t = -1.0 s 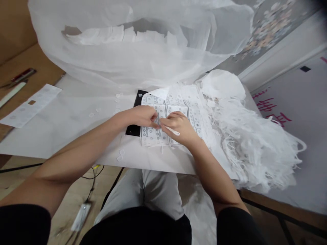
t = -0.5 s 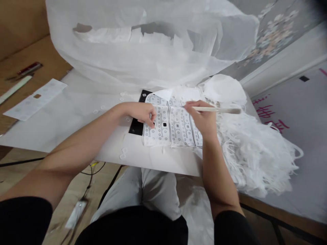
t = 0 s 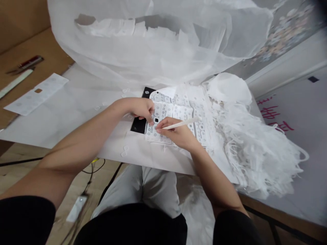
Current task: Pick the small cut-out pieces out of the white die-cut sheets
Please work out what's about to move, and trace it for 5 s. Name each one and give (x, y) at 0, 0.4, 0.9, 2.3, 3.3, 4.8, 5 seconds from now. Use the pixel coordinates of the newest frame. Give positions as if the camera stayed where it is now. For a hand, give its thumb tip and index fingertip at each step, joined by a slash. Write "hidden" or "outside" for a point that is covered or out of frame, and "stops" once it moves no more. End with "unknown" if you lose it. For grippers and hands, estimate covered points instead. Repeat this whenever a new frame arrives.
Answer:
white stick-shaped picking tool: (179, 124) (186, 124) (177, 125) (166, 139) (191, 123) (184, 135) (210, 136)
left hand: (153, 124)/(148, 120) (157, 113)/(157, 111) (150, 118)/(162, 107) (150, 120)/(161, 106) (152, 119)/(162, 105) (161, 128)/(164, 106) (161, 127)/(169, 114)
right hand: (157, 130)/(158, 129) (160, 124)/(164, 121) (157, 122)/(158, 117) (154, 125)/(151, 125) (168, 120)/(169, 116) (170, 123)/(169, 124) (185, 125)/(183, 124)

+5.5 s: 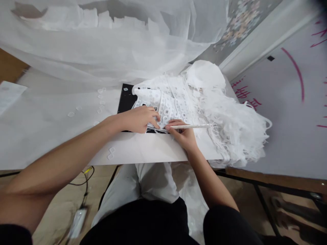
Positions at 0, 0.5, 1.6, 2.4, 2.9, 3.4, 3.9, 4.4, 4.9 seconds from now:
white stick-shaped picking tool: (188, 127) (182, 143) (201, 130) (200, 131) (200, 131) (192, 145) (200, 134) (207, 129) (175, 95)
left hand: (145, 124)/(159, 130) (144, 124)/(159, 131) (163, 141)/(171, 131) (162, 142)/(171, 131) (162, 143)/(171, 131) (162, 144)/(172, 132) (163, 144)/(171, 132) (156, 126)/(153, 128) (170, 139)/(167, 137)
right hand: (166, 127)/(167, 127) (165, 130)/(162, 130) (180, 130)/(179, 128) (180, 130)/(178, 129) (180, 130)/(179, 129) (177, 133)/(172, 132) (185, 124)/(181, 123) (188, 123)/(185, 122) (163, 98)/(162, 101)

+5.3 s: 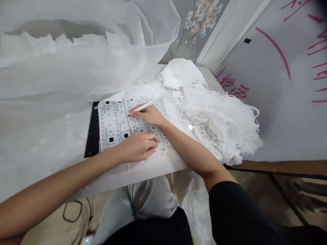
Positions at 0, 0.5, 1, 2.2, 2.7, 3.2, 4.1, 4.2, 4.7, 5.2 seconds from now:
white stick-shaped picking tool: (147, 105) (154, 104) (149, 101) (146, 117) (161, 96) (161, 102) (155, 113) (155, 112) (167, 98) (151, 120)
left hand: (156, 147)/(157, 148) (153, 147)/(157, 148) (158, 145)/(157, 146) (162, 154)/(153, 150) (160, 145)/(152, 147) (132, 113)/(133, 113) (130, 112)/(133, 114) (130, 114)/(133, 114) (134, 112)/(134, 116) (133, 113)/(133, 115)
right hand: (130, 113)/(130, 112) (135, 105)/(134, 105) (135, 109)/(138, 114) (132, 114)/(131, 114) (144, 102)/(143, 104) (146, 108)/(146, 109) (144, 112)/(143, 113) (144, 111)/(143, 112) (152, 101)/(151, 104) (135, 130)/(138, 132)

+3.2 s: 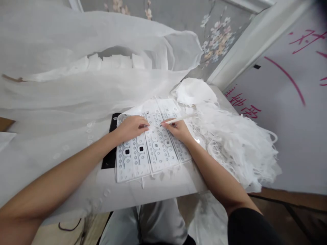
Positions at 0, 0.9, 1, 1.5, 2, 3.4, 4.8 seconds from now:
white stick-shaped picking tool: (178, 119) (172, 128) (171, 128) (184, 115) (170, 136) (174, 159) (175, 137)
left hand: (149, 127)/(149, 127) (148, 126)/(149, 128) (147, 127)/(149, 128) (151, 126)/(150, 129) (150, 126)/(149, 129) (151, 128)/(151, 129) (157, 151)/(156, 129)
right hand: (163, 123)/(162, 124) (161, 127)/(159, 128) (161, 126)/(159, 127) (169, 117)/(167, 119) (155, 146)/(155, 147) (161, 145)/(161, 149) (158, 146)/(158, 146)

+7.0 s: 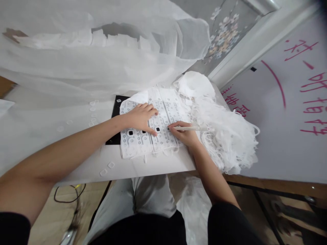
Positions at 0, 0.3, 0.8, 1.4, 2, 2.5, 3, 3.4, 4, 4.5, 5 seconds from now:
white stick-shaped picking tool: (189, 129) (184, 144) (207, 129) (175, 104) (173, 107) (170, 114) (165, 122) (165, 121) (188, 106) (212, 104) (194, 107)
left hand: (156, 134)/(158, 115) (157, 134)/(158, 115) (155, 134)/(158, 115) (150, 114)/(151, 114) (148, 114)/(148, 113) (148, 114)/(148, 114) (149, 113)/(148, 114) (149, 113)/(147, 114) (150, 113)/(153, 114) (152, 113)/(152, 115) (153, 112)/(150, 115)
right hand: (171, 128)/(170, 128) (172, 133)/(168, 132) (195, 117)/(193, 115) (161, 101)/(159, 103) (156, 111)/(155, 111) (155, 113)/(153, 114) (154, 114)/(153, 116) (154, 113)/(153, 116) (175, 96)/(172, 98) (200, 91)/(197, 91) (178, 109)/(177, 109)

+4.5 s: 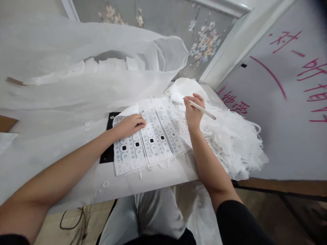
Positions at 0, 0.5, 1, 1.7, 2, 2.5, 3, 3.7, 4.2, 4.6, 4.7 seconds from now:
white stick-shaped picking tool: (201, 109) (185, 113) (180, 113) (176, 119) (175, 122) (177, 118) (194, 108) (191, 110) (185, 114) (181, 115) (181, 113)
left hand: (145, 125)/(145, 127) (146, 124)/(144, 127) (146, 124)/(145, 127) (149, 127)/(146, 127) (154, 144)/(160, 129) (153, 150)/(162, 135) (152, 151)/(162, 135) (153, 149)/(156, 135) stops
right hand: (187, 98)/(185, 98) (169, 117)/(169, 117) (168, 119)/(168, 117) (166, 120)/(165, 122) (166, 120)/(164, 122) (166, 117)/(165, 119) (177, 112)/(177, 114) (177, 117)/(176, 117) (175, 119)/(173, 120) (173, 115)/(171, 117) (174, 114)/(172, 115)

